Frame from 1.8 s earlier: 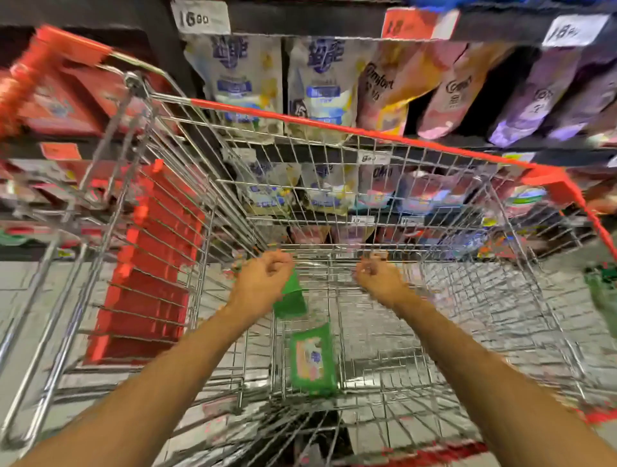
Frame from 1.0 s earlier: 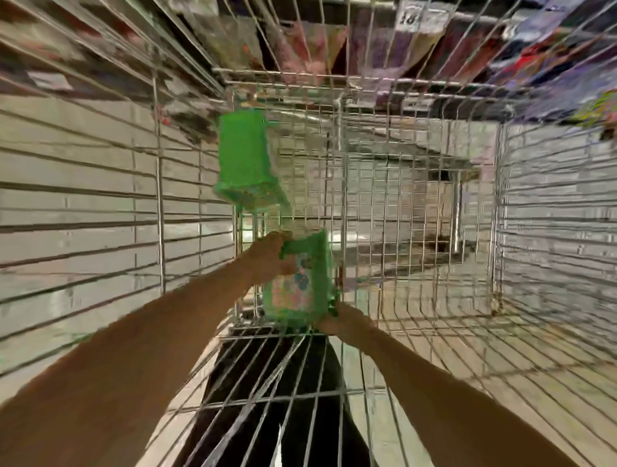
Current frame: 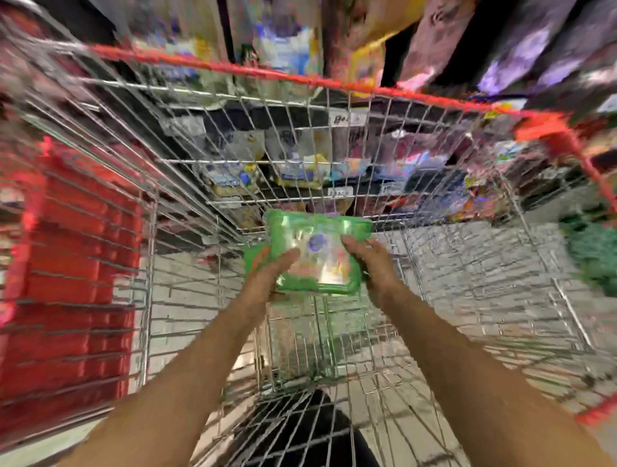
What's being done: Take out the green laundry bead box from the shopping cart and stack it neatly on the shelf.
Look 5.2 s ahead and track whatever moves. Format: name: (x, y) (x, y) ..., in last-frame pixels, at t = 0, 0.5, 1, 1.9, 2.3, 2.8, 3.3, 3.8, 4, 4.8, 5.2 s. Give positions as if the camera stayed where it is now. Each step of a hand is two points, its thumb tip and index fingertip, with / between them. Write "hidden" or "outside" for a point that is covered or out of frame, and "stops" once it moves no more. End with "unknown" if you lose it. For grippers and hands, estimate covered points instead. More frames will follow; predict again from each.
green laundry bead box: (316, 253) (333, 168) (277, 184) hidden hidden hidden hidden hidden hidden hidden hidden
left hand: (302, 253)/(285, 249) (285, 173)/(273, 153) (191, 209)/(187, 138) unknown
right hand: (341, 241)/(347, 236) (395, 175)/(399, 130) (388, 178)/(389, 94) unknown

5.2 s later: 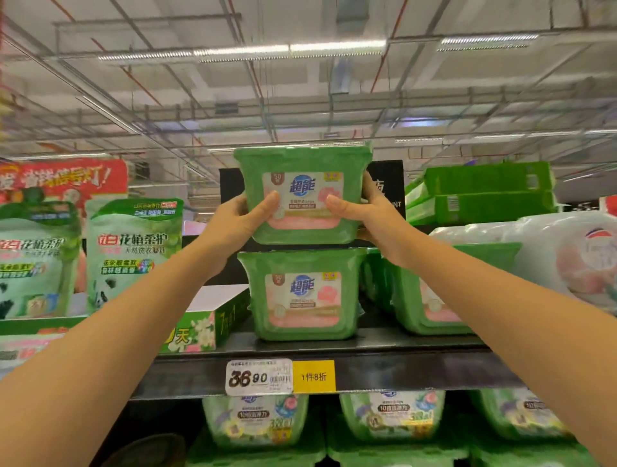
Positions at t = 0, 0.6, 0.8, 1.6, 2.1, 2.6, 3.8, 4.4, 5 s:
green laundry bead box: (304, 195) (303, 205) (301, 206) (304, 205) (299, 211) hidden hidden hidden hidden
left hand: (279, 196)/(278, 200) (282, 219)/(270, 211) (283, 285)/(272, 244) (269, 280)/(261, 248) (245, 310)/(249, 299) outside unknown
right hand: (325, 204)/(337, 170) (322, 213)/(336, 189) (321, 213)/(332, 191) (325, 213)/(341, 188) (381, 270)/(380, 256) outside unknown

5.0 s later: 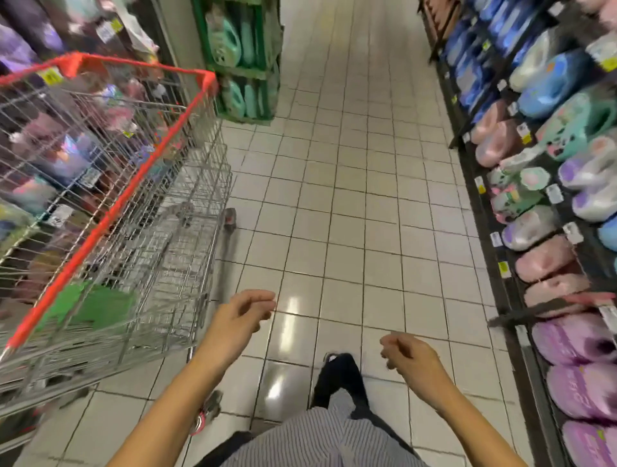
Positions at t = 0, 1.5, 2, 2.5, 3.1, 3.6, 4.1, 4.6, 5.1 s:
green laundry bead box: (89, 308) (89, 308) (78, 303) (106, 272) (132, 277) (126, 264) (59, 210) outside outside
left hand: (268, 301)/(275, 296) (46, 292)/(45, 289) (94, 314)/(95, 316) (88, 289)/(106, 292) (134, 289)/(100, 310) (122, 277)/(116, 285) (23, 214)/(38, 228) outside outside
right hand: (386, 347)/(377, 347) (80, 232)/(78, 234) (106, 290)/(106, 290) (92, 264)/(100, 261) (164, 259)/(140, 252) (146, 248)/(134, 252) (51, 191)/(60, 201) outside outside

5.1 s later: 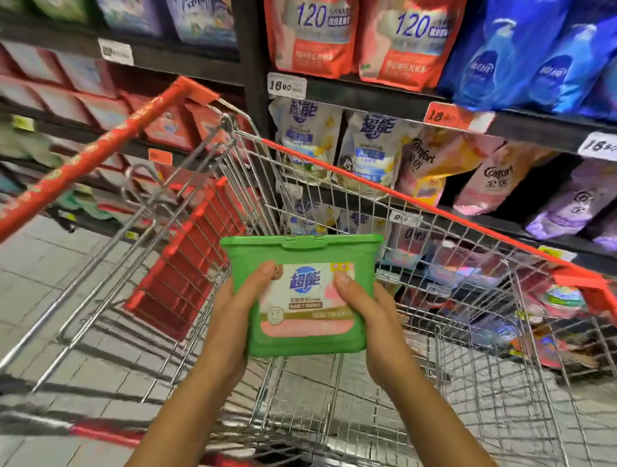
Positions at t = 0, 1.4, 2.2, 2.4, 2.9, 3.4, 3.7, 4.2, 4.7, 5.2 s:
green laundry bead box: (304, 295) outside outside outside outside outside outside outside stops
right hand: (331, 286)/(323, 275) outside outside outside outside outside outside outside outside outside

